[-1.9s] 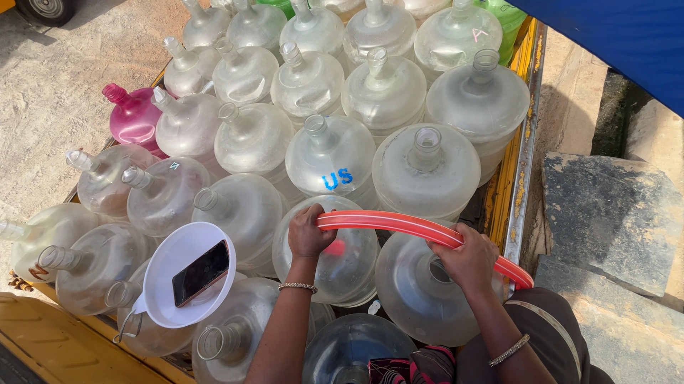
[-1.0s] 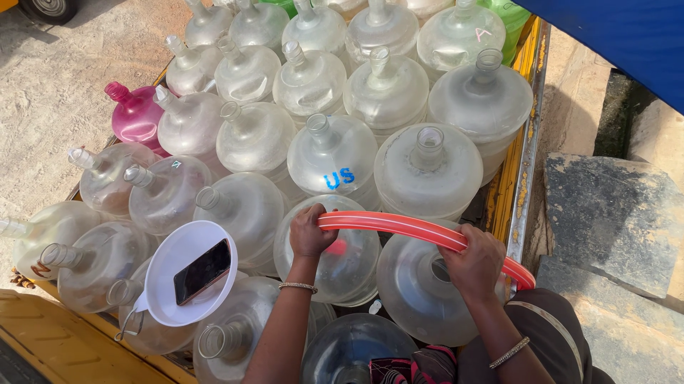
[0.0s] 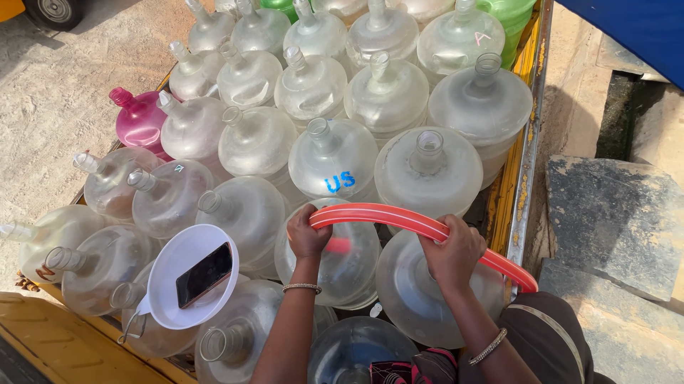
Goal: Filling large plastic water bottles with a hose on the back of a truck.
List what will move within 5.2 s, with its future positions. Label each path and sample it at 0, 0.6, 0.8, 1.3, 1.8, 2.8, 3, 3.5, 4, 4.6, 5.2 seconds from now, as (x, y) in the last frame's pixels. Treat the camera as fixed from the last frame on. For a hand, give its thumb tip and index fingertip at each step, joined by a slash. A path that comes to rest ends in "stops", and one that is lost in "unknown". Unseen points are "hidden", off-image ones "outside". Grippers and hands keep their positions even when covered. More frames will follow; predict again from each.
right hand: (418, 230)/(437, 227) (426, 242)/(450, 240) stops

